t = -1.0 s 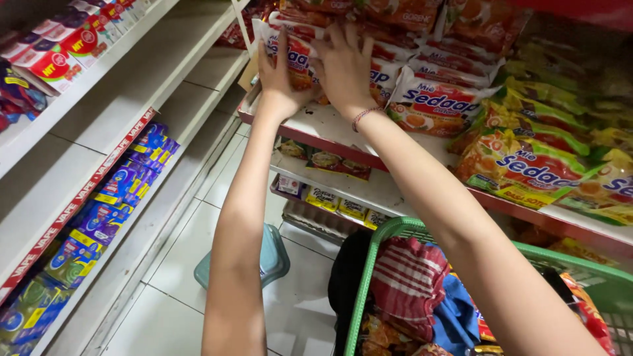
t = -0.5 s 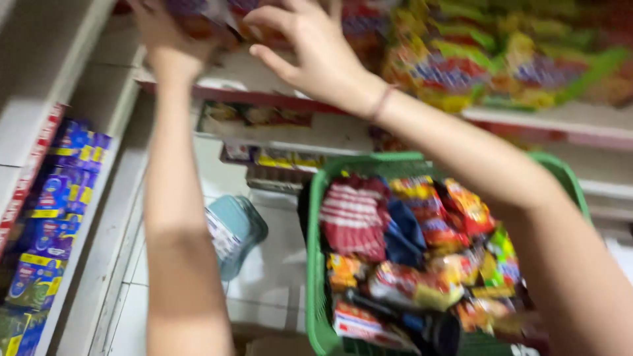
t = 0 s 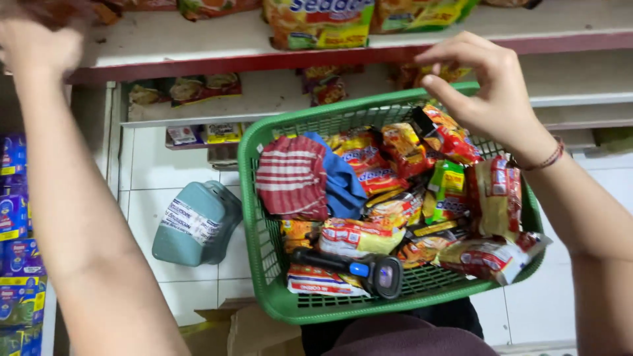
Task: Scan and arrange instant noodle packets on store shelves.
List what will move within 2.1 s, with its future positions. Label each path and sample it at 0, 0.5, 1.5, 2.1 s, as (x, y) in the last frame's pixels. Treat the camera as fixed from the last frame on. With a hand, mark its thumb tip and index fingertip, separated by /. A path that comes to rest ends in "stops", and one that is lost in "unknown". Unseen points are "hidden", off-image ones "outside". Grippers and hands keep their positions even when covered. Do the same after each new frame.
white Mie Sedaap goreng noodle packet: (359, 238) (359, 238) (361, 202) (345, 146)
left hand: (76, 23)/(34, 6) (313, 183)/(287, 150) (356, 236)/(368, 223) (318, 173)/(302, 135)
right hand: (425, 82)/(420, 66) (416, 141)/(411, 124) (405, 182)/(384, 177) (372, 169)/(360, 138)

